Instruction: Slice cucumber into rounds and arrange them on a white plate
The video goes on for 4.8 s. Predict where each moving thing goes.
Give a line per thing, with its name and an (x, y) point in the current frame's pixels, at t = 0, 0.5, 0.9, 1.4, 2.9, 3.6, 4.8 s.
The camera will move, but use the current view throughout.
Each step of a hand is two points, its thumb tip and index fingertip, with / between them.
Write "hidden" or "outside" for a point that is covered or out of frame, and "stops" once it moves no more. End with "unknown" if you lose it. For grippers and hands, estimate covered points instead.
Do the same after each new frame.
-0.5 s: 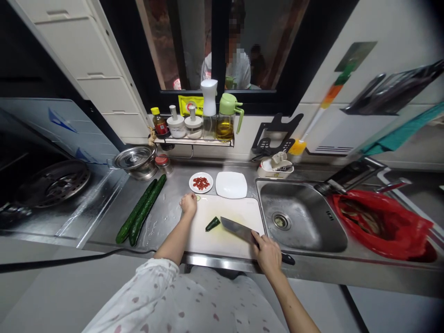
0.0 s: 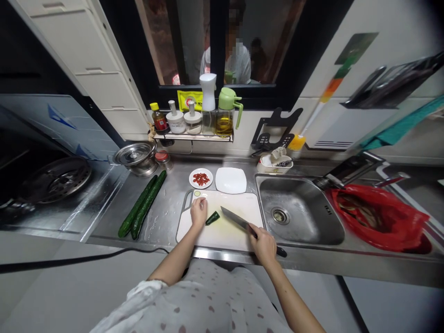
kitchen knife with black handle: (243, 225) (236, 213) (235, 214) (223, 215) (219, 216) (219, 218) (215, 212)
left hand: (204, 201)/(205, 199) (217, 219)/(217, 212) (214, 220)/(216, 213) stops
right hand: (252, 232)/(249, 224) (242, 223)/(241, 220) (238, 222)/(236, 223) (230, 225)/(230, 225) (227, 228)/(225, 227) (228, 229)/(226, 228) (224, 225)/(221, 224)

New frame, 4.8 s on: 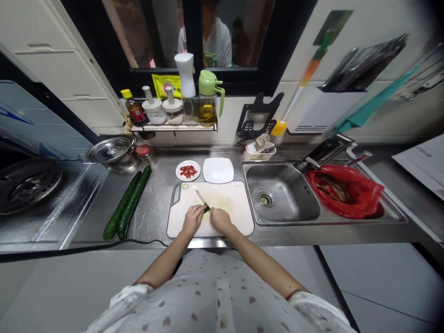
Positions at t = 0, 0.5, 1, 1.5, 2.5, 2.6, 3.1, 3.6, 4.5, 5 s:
kitchen knife with black handle: (205, 203) (208, 207) (205, 204) (207, 207) (206, 206) (208, 207) (209, 208) (204, 201) (215, 217) (216, 213)
right hand: (214, 214)/(211, 213) (217, 218)/(214, 218) (214, 215)/(212, 214) (217, 218)/(214, 218) (216, 216)/(213, 214) (217, 218)/(214, 217) (217, 218)/(215, 218) (212, 212)/(210, 210) (223, 226)/(221, 226) (226, 222)/(224, 222)

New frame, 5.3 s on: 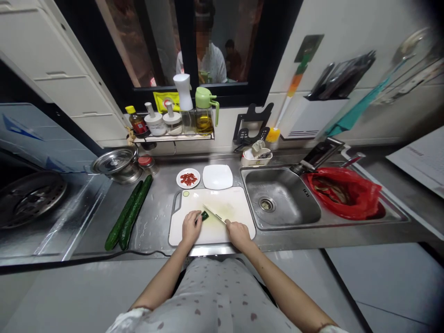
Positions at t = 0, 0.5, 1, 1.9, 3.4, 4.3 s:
kitchen knife with black handle: (219, 218) (223, 219) (225, 221) (232, 215) (231, 213) (222, 207)
thin cucumber slice: (218, 216) (218, 213) (215, 215) (187, 195) stops
left hand: (200, 216)/(202, 212) (198, 204)/(199, 201) (215, 214)/(214, 212) (187, 195)/(184, 193) (185, 194)/(184, 192) (203, 218)/(203, 214)
right hand: (231, 227)/(228, 225) (232, 222)/(227, 217) (228, 223)/(224, 216) (240, 222)/(238, 213) (239, 218)/(237, 214) (228, 216)/(228, 215)

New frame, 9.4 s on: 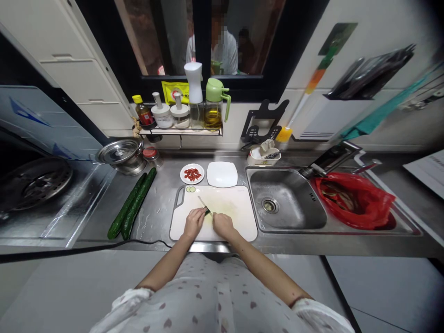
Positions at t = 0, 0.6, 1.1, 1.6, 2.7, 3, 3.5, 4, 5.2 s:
kitchen knife with black handle: (207, 207) (210, 213) (206, 206) (208, 211) (204, 204) (205, 204) (207, 210) (214, 217) (225, 217)
left hand: (204, 214)/(208, 209) (204, 214)/(208, 209) (204, 214)/(208, 209) (203, 214)/(208, 209) (203, 214)/(208, 209) (203, 214)/(208, 208) (203, 214)/(207, 208) (203, 213)/(206, 208) (214, 210)/(213, 208)
right hand: (216, 219)/(213, 218) (220, 225)/(217, 224) (216, 219)/(213, 217) (219, 223)/(216, 221) (213, 215)/(211, 213) (213, 214)/(211, 214) (217, 219)/(215, 218) (221, 224)/(220, 224) (230, 222)/(227, 212)

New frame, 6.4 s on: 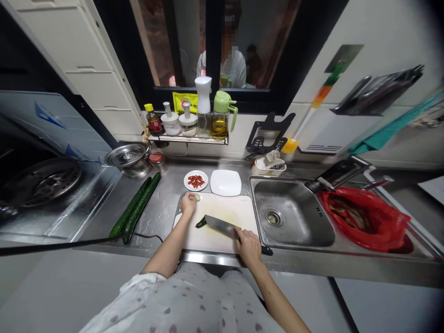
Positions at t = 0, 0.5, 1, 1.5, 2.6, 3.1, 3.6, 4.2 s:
kitchen knife with black handle: (228, 229) (230, 230) (230, 229) (229, 229) (226, 216) (218, 218) (211, 219) (211, 219)
left hand: (194, 198)/(194, 196) (194, 197)/(195, 194) (194, 197)/(197, 196) (196, 208)/(198, 205) (206, 223)/(206, 215) (205, 223)/(208, 218) stops
right hand: (238, 239)/(235, 228) (240, 240)/(237, 229) (240, 239)/(237, 229) (239, 238)/(236, 228) (232, 227)/(231, 228) (223, 229)/(224, 228) (220, 231)/(219, 230) (220, 233)/(219, 231)

